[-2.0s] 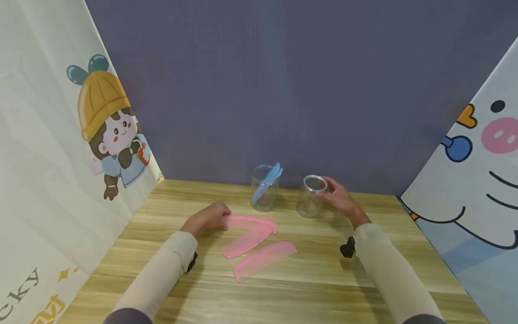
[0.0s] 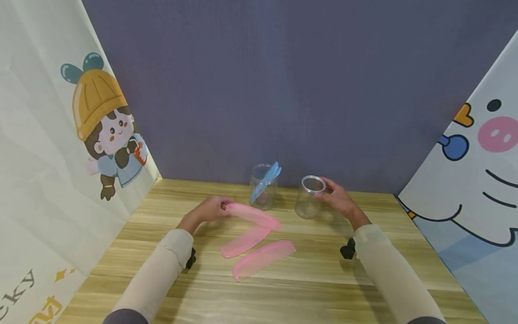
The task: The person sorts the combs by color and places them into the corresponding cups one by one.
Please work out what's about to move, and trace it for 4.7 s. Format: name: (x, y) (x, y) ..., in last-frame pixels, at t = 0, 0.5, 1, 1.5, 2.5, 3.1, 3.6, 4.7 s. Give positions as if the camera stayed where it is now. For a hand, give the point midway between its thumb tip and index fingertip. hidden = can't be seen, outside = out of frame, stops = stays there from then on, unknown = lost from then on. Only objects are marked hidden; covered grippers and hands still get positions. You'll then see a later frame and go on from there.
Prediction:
pink comb: (253, 214) (257, 212) (265, 202) (271, 188) (285, 177) (292, 175) (295, 175) (311, 194)
left hand: (235, 211) (240, 206) (245, 197) (249, 183) (265, 171) (276, 168) (282, 166) (295, 163)

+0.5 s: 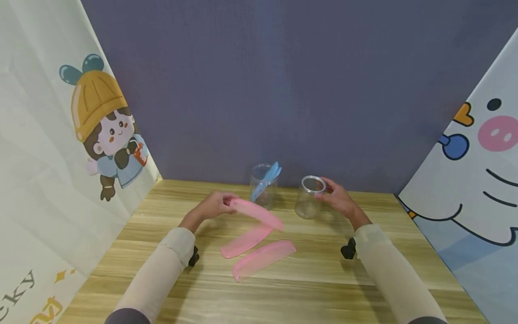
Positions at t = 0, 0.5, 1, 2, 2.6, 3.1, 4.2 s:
pink comb: (257, 212) (265, 202) (271, 188) (285, 177) (292, 175) (294, 175) (311, 194)
left hand: (240, 206) (245, 197) (249, 183) (265, 172) (276, 168) (281, 166) (295, 163)

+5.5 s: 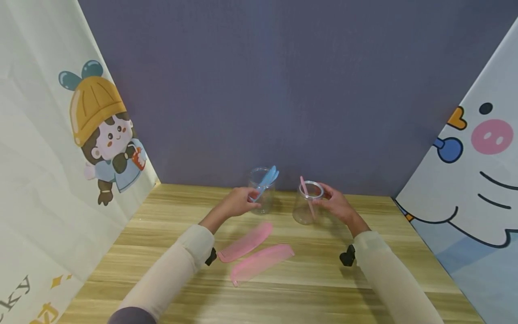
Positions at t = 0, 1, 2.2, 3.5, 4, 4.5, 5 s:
pink comb: (246, 243) (246, 243) (246, 243) (251, 238) (252, 235) (253, 230) (256, 225)
left hand: (262, 201) (240, 232) (231, 259) (232, 243) (233, 237) (238, 231) (244, 226)

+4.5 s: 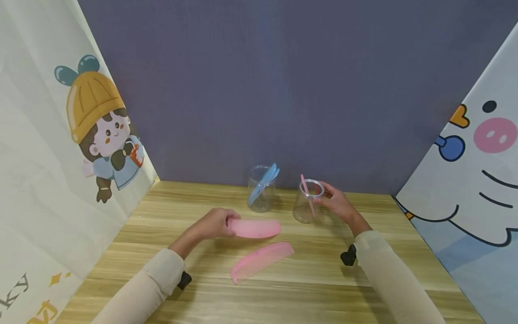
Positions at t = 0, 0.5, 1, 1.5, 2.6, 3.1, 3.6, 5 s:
pink comb: (253, 229) (256, 225) (261, 218) (267, 212) (289, 187) (294, 181) (301, 177) (308, 191)
left hand: (238, 230) (244, 224) (250, 216) (253, 208) (274, 182) (284, 173) (295, 164) (266, 216)

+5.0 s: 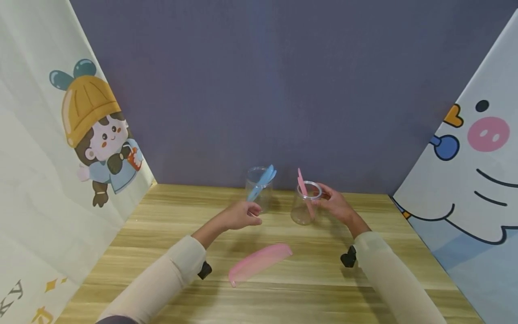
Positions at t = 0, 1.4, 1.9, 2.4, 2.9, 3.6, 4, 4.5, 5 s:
pink comb: (259, 261) (260, 261) (261, 260) (262, 259) (262, 255) (265, 246) (264, 240) (265, 236) (270, 225)
left hand: (264, 218) (243, 274) (245, 280) (239, 275) (237, 263) (240, 249) (243, 239) (248, 233) (252, 219)

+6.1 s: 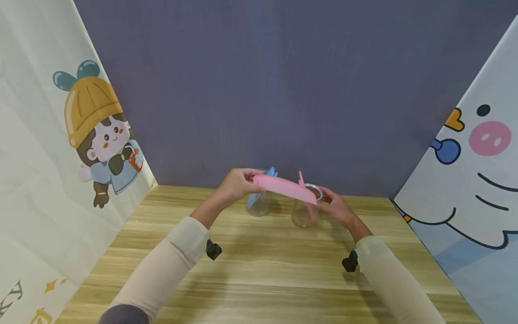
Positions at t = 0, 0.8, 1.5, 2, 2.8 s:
pink comb: (285, 187) (296, 177) (300, 175) (303, 176) (307, 175)
left hand: (266, 183) (284, 168) (292, 160) (299, 157) (298, 157)

